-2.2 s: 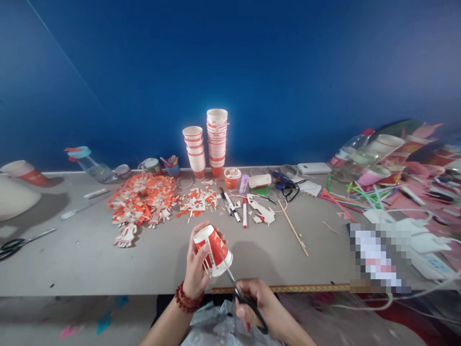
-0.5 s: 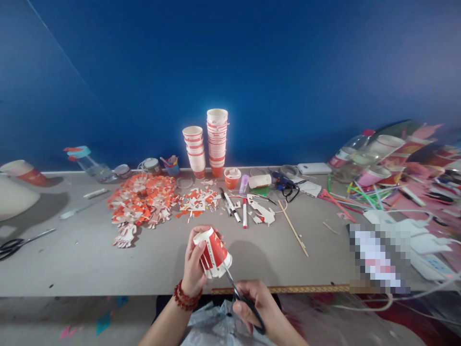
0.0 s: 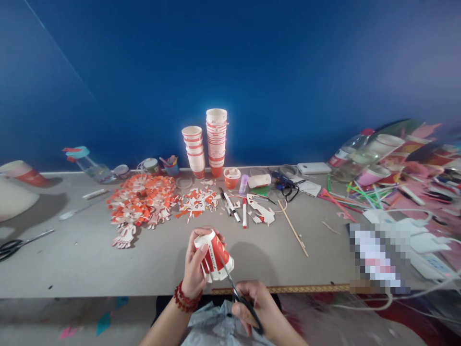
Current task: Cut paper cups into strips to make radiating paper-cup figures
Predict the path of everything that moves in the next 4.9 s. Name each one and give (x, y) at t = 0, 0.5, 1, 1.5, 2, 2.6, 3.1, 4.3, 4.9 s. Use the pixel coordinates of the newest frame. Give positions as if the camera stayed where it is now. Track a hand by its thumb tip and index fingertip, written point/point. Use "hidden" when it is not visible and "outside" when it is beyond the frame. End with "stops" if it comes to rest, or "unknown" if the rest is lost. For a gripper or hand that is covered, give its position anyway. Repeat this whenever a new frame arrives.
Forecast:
red and white paper cup with slit sides: (215, 256) (217, 261) (219, 264) (219, 263) (218, 263) (216, 263) (215, 262) (203, 254) (221, 257)
black-handled scissors: (238, 295) (236, 294) (237, 292) (237, 290) (237, 290) (237, 290) (237, 291) (256, 280) (251, 262)
left hand: (207, 243)/(209, 237) (211, 247)/(213, 241) (214, 252)/(216, 244) (215, 253)/(216, 244) (215, 254)/(215, 245) (214, 254)/(215, 244) (214, 256)/(214, 243) (187, 236)/(200, 224) (210, 236)/(220, 234)
right hand: (234, 308)/(244, 311) (232, 307)/(243, 311) (231, 303)/(239, 311) (227, 305)/(242, 309) (226, 302)/(243, 311) (231, 307)/(244, 309) (226, 302)/(246, 310) (239, 294)/(248, 289) (232, 264)/(239, 254)

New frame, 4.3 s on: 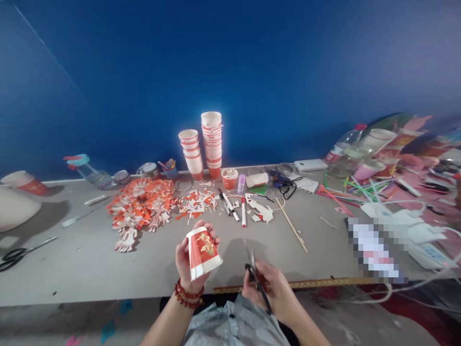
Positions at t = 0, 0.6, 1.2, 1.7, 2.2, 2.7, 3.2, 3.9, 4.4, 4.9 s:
red and white paper cup with slit sides: (203, 253) (221, 256) (215, 247) (214, 250) (228, 252) (238, 270) (227, 241) (226, 253) (232, 254) (231, 255)
black-handled scissors: (255, 276) (250, 258) (258, 252) (257, 251) (263, 244) stops
left hand: (186, 236)/(199, 224) (209, 235)/(219, 233) (208, 235)/(215, 229) (204, 233)/(215, 231) (208, 236)/(219, 230) (235, 265)/(239, 249) (219, 248)/(216, 228) (220, 249)/(220, 234) (220, 254)/(223, 234) (213, 254)/(225, 235)
right hand: (239, 291)/(248, 286) (232, 262)/(239, 252) (263, 258)/(265, 251) (267, 259)/(265, 252) (240, 244)/(246, 253) (228, 249)/(229, 254) (235, 261)/(241, 230) (236, 244)/(233, 236) (241, 243)/(237, 246) (240, 246)/(237, 248)

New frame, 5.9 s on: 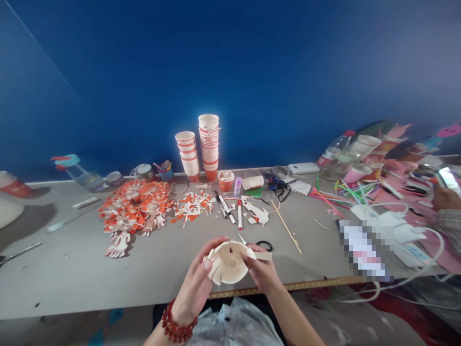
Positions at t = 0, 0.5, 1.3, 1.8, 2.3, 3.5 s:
red and white paper cup with slit sides: (230, 261) (228, 267) (236, 267) (237, 266) (233, 263) (239, 269)
left hand: (209, 259)/(225, 239) (226, 272)/(224, 242) (236, 280)/(233, 240) (229, 277)/(231, 241) (221, 267)/(229, 240) (231, 275)/(236, 245)
right hand: (242, 255)/(241, 258) (242, 256)/(238, 249) (245, 246)/(241, 245) (245, 246)/(243, 244) (243, 245)/(244, 247) (242, 242)/(244, 246)

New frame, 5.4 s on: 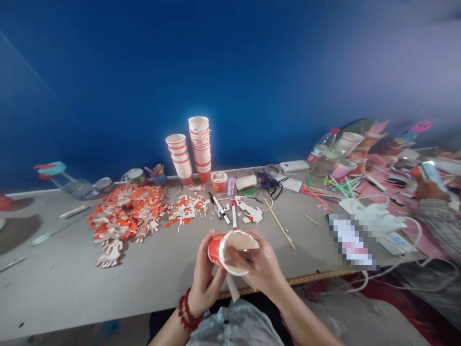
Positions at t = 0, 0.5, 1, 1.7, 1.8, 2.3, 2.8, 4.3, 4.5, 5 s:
red and white paper cup with slit sides: (231, 252) (215, 250) (214, 253) (213, 247) (211, 246) (215, 240) (224, 249) stops
left hand: (222, 262)/(212, 235) (220, 243)/(207, 228) (221, 241)/(209, 228) (222, 239)/(211, 227) (221, 239)/(211, 226) (222, 239)/(212, 227) (226, 245)/(218, 231) stops
right hand: (233, 245)/(230, 247) (229, 242)/(226, 245) (228, 239)/(229, 243) (230, 236)/(231, 238) (230, 236)/(230, 238) (242, 238)/(238, 227) (232, 238)/(231, 241) (236, 242)/(235, 230) (232, 239)/(231, 240) (233, 238)/(234, 242)

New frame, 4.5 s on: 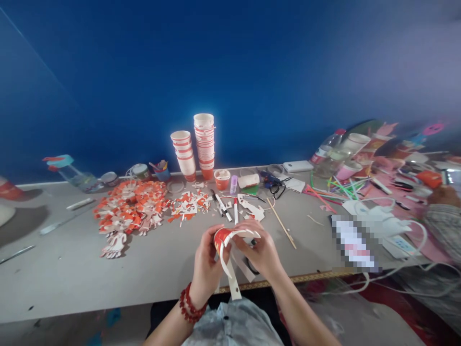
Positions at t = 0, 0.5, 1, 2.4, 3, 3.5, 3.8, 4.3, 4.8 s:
red and white paper cup with slit sides: (228, 246) (227, 245) (226, 249) (217, 247) (216, 245) (216, 241) (218, 243) (218, 242) (224, 247)
left hand: (229, 244)/(223, 230) (229, 243)/(223, 229) (230, 244)/(223, 230) (224, 244)/(220, 229) (224, 245)/(219, 231) (226, 251)/(219, 228) (226, 252)/(215, 224) (222, 246)/(218, 227) (222, 247)/(220, 229)
right hand: (233, 235)/(233, 236) (234, 234)/(236, 238) (236, 235)/(236, 233) (232, 235)/(231, 235) (231, 242)/(230, 239) (232, 241)/(233, 242) (229, 248)/(227, 241) (231, 250)/(227, 239) (233, 236)/(231, 235)

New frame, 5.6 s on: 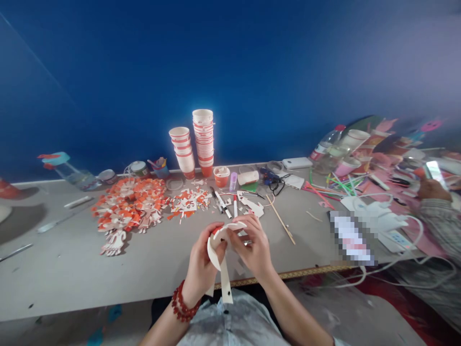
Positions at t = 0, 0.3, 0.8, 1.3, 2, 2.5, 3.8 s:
red and white paper cup with slit sides: (221, 242) (223, 243) (221, 244) (221, 247) (222, 250) (226, 256) (218, 256)
left hand: (223, 241)/(222, 227) (224, 242)/(222, 227) (223, 243)/(221, 227) (224, 244)/(222, 228) (225, 246)/(223, 231) (227, 252)/(225, 233) (225, 254)/(220, 229)

